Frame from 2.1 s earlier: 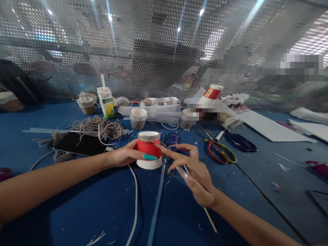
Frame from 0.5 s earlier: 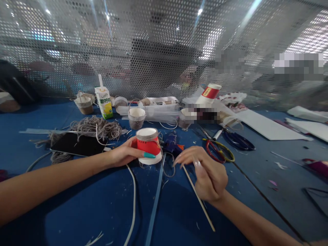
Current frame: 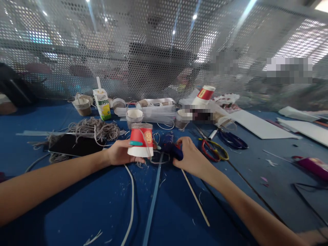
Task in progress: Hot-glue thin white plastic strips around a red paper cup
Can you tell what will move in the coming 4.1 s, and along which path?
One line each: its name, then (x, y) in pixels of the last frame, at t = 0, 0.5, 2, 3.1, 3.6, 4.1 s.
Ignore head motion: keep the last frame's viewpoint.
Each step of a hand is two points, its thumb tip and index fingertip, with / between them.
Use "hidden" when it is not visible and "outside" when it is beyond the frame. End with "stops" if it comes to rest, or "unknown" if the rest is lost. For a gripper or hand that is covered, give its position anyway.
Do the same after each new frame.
red paper cup: (141, 140) (138, 137) (146, 146) stops
blue hot glue gun: (171, 148) (181, 137) (181, 169) (176, 171) (176, 172) (178, 172)
left hand: (134, 144)/(149, 143) (128, 138)/(153, 136) (149, 155)/(150, 141) (150, 161)/(150, 141) stops
right hand: (175, 156)/(177, 145) (178, 144)/(182, 139) (172, 170)/(171, 162) (172, 164)/(181, 173) stops

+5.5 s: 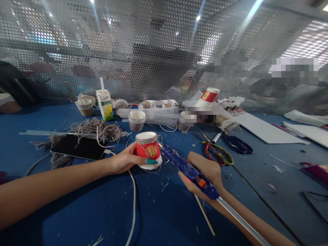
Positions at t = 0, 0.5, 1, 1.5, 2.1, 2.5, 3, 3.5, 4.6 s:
blue hot glue gun: (188, 170) (187, 159) (177, 151) (174, 148) stops
left hand: (149, 163)/(156, 146) (150, 163)/(154, 148) (151, 157)/(151, 143) (152, 159)/(150, 140) (151, 164)/(153, 141) (153, 165)/(153, 142) (155, 170)/(155, 142) (156, 172)/(155, 146) (156, 169)/(155, 145)
right hand: (184, 166)/(194, 174) (183, 157)/(193, 164) (180, 157)/(182, 140) (182, 187)/(172, 184) (183, 174)/(180, 168) (184, 165)/(186, 164) (181, 171)/(179, 173) (180, 177)/(174, 180) (179, 172)/(174, 176)

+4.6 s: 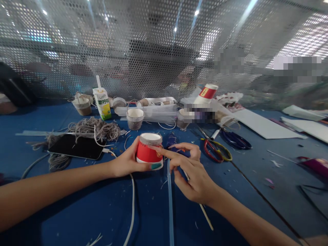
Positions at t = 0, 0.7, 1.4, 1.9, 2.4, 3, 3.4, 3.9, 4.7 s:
left hand: (154, 167)/(153, 143) (151, 168)/(153, 141) (148, 162)/(154, 144) (146, 161)/(155, 144) (148, 166)/(157, 148) (149, 162)/(156, 146) (149, 165)/(157, 146) (144, 164)/(155, 147) (144, 164)/(157, 148)
right hand: (178, 169)/(173, 173) (179, 168)/(174, 173) (179, 169)/(175, 175) (190, 166)/(190, 168) (177, 175)/(171, 177) (186, 172)/(185, 177) (177, 174)/(172, 179) (178, 171)/(173, 177) (191, 167)/(190, 173)

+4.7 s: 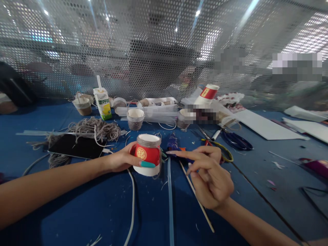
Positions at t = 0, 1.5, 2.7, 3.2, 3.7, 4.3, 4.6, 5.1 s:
red paper cup: (148, 154) (149, 149) stops
blue hot glue gun: (173, 147) (175, 149) (192, 156) (185, 167) (185, 167) (186, 167) stops
left hand: (144, 165)/(157, 149) (147, 162)/(155, 147) (149, 159)/(152, 144) (150, 161)/(153, 144) (152, 162)/(156, 144) (152, 163)/(154, 150) (150, 163)/(154, 149) (148, 163)/(154, 149)
right hand: (191, 168)/(191, 174) (182, 158)/(181, 151) (178, 160)/(181, 162) (177, 167)/(177, 171) (179, 167)/(180, 172) (180, 166)/(188, 174) (180, 166)/(190, 174) (181, 164)/(193, 174)

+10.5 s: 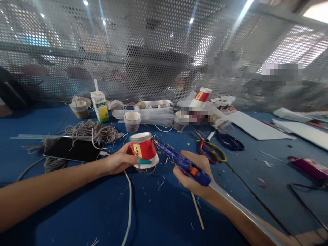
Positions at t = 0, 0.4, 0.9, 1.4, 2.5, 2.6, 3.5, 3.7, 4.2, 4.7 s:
blue hot glue gun: (182, 163) (176, 148) (172, 152) (168, 147) stops
left hand: (142, 161)/(149, 148) (144, 162)/(149, 149) (147, 162)/(150, 148) (149, 164)/(150, 147) (150, 167)/(150, 148) (150, 167)/(150, 148) (149, 165)/(150, 146) (149, 165)/(151, 146) (146, 166)/(153, 150) (145, 169)/(155, 150)
right hand: (178, 164)/(188, 171) (172, 152)/(183, 151) (170, 163)/(175, 145) (179, 168)/(173, 156) (177, 169)/(178, 174) (179, 167)/(180, 173) (175, 170)/(170, 175) (175, 167)/(172, 170) (179, 160)/(180, 160) (176, 166)/(176, 165)

